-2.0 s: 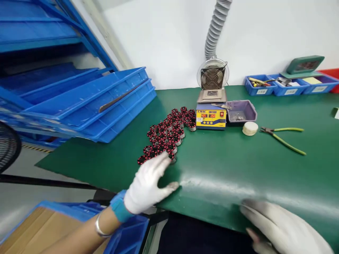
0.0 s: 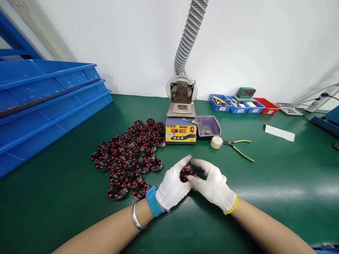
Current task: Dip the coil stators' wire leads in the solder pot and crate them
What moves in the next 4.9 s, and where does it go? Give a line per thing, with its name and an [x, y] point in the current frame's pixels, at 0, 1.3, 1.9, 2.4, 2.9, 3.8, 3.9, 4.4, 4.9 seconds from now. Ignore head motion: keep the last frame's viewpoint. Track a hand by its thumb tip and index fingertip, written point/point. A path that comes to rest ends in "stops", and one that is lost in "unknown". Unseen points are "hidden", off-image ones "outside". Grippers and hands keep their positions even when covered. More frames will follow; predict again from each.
red-and-black coil stator: [186, 174] [191, 170] [194, 167] [196, 166] [199, 130] [177, 96] [178, 95] [177, 120] [176, 151]
left hand: [192, 176]/[189, 157] [189, 170]/[186, 179] [190, 170]/[186, 176] [193, 175]/[189, 178] [202, 191]/[200, 194] [202, 189]/[204, 185] [202, 189]/[204, 182] [186, 161]/[176, 147] [184, 161]/[168, 148]
right hand: [190, 177]/[189, 162] [195, 174]/[196, 160] [196, 172]/[198, 159] [197, 169]/[198, 158] [200, 131]/[204, 122] [180, 104]/[178, 96] [180, 103]/[179, 95] [175, 121]/[180, 113] [172, 145]/[177, 153]

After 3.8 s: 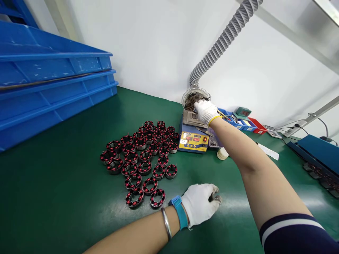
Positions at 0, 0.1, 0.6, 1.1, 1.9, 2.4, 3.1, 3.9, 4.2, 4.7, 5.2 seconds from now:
red-and-black coil stator: [196, 107] [197, 107] [199, 131] [195, 160] [200, 104] [203, 105] [204, 110] [198, 111] [198, 111] [199, 112] [216, 150]
left hand: [220, 199]/[219, 194] [220, 198]/[219, 192] [205, 171]/[193, 156] [202, 170]/[184, 155] [210, 177]/[197, 158] [210, 178]/[199, 158] [211, 179]/[201, 160] [211, 179]/[201, 160] [211, 179]/[201, 160] [211, 180]/[202, 160] [207, 190]/[202, 180]
right hand: [198, 115]/[196, 107] [198, 114]/[197, 106] [199, 132]/[201, 124] [196, 155]/[197, 162] [201, 108]/[199, 107] [203, 109]/[201, 104] [200, 111]/[203, 110] [197, 114]/[200, 110] [196, 114]/[199, 110] [197, 114]/[200, 111] [213, 143]/[212, 141]

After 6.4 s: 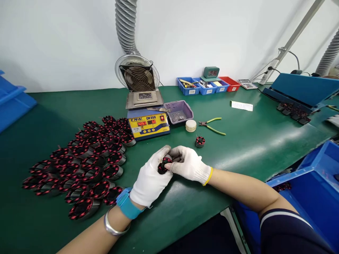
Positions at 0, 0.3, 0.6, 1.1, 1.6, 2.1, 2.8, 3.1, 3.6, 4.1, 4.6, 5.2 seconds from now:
red-and-black coil stator: [165, 164] [169, 156] [174, 151] [172, 152] [171, 154] [173, 152] [168, 115] [150, 81] [140, 82] [138, 75] [144, 137] [149, 110]
left hand: [170, 166]/[167, 148] [170, 164]/[171, 157] [165, 162]/[167, 166] [168, 163]/[166, 173] [160, 163]/[159, 169] [166, 165]/[166, 171] [191, 188]/[187, 172] [189, 184]/[188, 170] [187, 180]/[188, 165] [184, 174]/[184, 156] [160, 151]/[142, 140] [169, 153]/[147, 141]
right hand: [164, 167]/[167, 157] [169, 162]/[172, 150] [172, 154]/[177, 146] [171, 156]/[176, 147] [171, 158]/[175, 148] [172, 156]/[177, 146] [168, 115]/[172, 105] [147, 88]/[148, 77] [143, 92]/[139, 82] [137, 83]/[139, 71] [137, 134]/[145, 117] [143, 111]/[147, 107]

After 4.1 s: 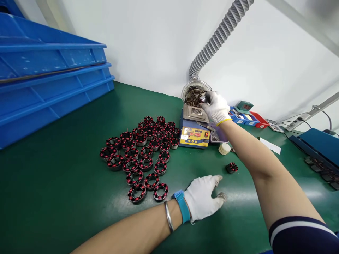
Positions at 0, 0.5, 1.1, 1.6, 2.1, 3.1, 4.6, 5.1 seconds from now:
red-and-black coil stator: [204, 99] [194, 148] [204, 127] [202, 106] [201, 108] [239, 143] [241, 172] [241, 172]
red-and-black coil stator: [160, 167] [160, 167] [160, 167] [160, 167] [160, 167] [160, 167] [197, 178] [202, 178]
left hand: [225, 197]/[223, 179] [206, 166]/[191, 150] [212, 171]/[193, 152] [213, 173]/[198, 152] [213, 174]/[200, 153] [205, 177]/[194, 164] [210, 185]/[204, 172] [209, 187]/[209, 165]
right hand: [202, 104]/[205, 96] [195, 145]/[199, 132] [202, 128]/[202, 124] [201, 108]/[203, 102] [199, 111]/[201, 105] [238, 142]/[234, 140] [212, 193]/[207, 177] [212, 189]/[212, 171]

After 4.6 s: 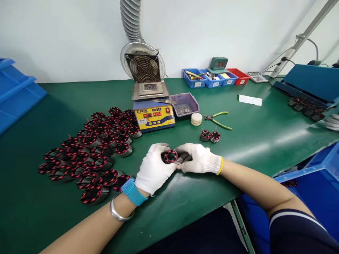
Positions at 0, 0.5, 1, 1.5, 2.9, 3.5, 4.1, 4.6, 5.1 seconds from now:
red-and-black coil stator: [170, 157] [173, 155] [180, 150] [183, 145] [156, 71] [139, 74] [140, 86] [151, 134] [149, 98]
left hand: [178, 160]/[171, 149] [175, 162]/[174, 141] [178, 159]/[176, 165] [156, 148]/[167, 151] [185, 160]/[187, 156] [185, 161]/[188, 155] [174, 147]/[164, 133] [165, 142]/[144, 135] [173, 145]/[151, 131]
right hand: [178, 167]/[173, 153] [175, 163]/[174, 146] [182, 155]/[179, 141] [185, 151]/[182, 136] [156, 78]/[155, 66] [144, 83]/[138, 73] [135, 86]/[138, 79] [142, 137]/[144, 133] [145, 101]/[143, 91]

